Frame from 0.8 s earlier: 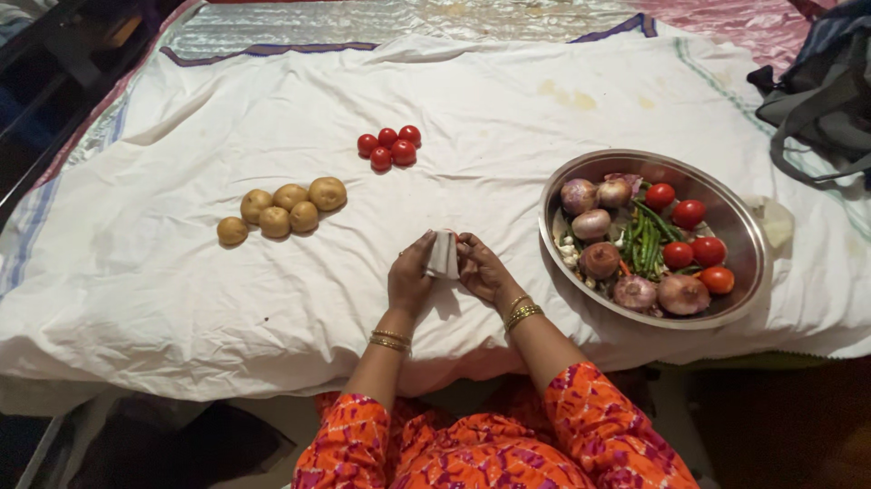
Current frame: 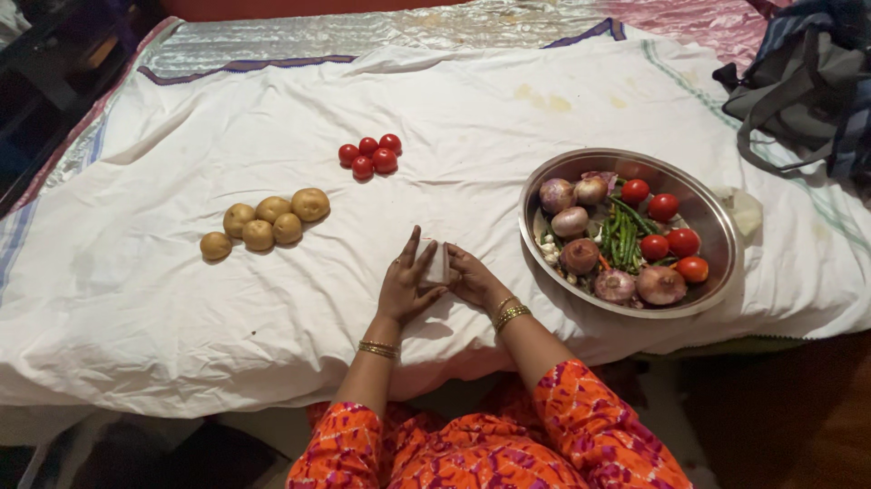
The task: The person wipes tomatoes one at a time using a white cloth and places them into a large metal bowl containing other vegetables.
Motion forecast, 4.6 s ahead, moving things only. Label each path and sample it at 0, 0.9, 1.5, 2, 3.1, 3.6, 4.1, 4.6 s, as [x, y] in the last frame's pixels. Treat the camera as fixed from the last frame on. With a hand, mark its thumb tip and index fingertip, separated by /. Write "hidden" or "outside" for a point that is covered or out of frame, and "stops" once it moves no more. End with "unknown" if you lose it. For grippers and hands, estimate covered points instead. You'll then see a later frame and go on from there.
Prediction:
folded white cloth: [434, 261] [433, 258] [436, 265] [433, 255] [433, 261] [428, 257] [406, 246] [401, 252]
left hand: [448, 289]/[435, 241] [438, 284]/[427, 238] [437, 288]/[442, 255] [434, 271]/[418, 235] [419, 274]/[411, 258] [422, 267]/[411, 261] [401, 252]/[392, 255] [403, 257]/[399, 251]
right hand: [444, 252]/[431, 245] [440, 260]/[429, 235] [437, 259]/[427, 238] [445, 247]/[433, 238] [450, 240]/[432, 238] [454, 239]/[432, 245] stops

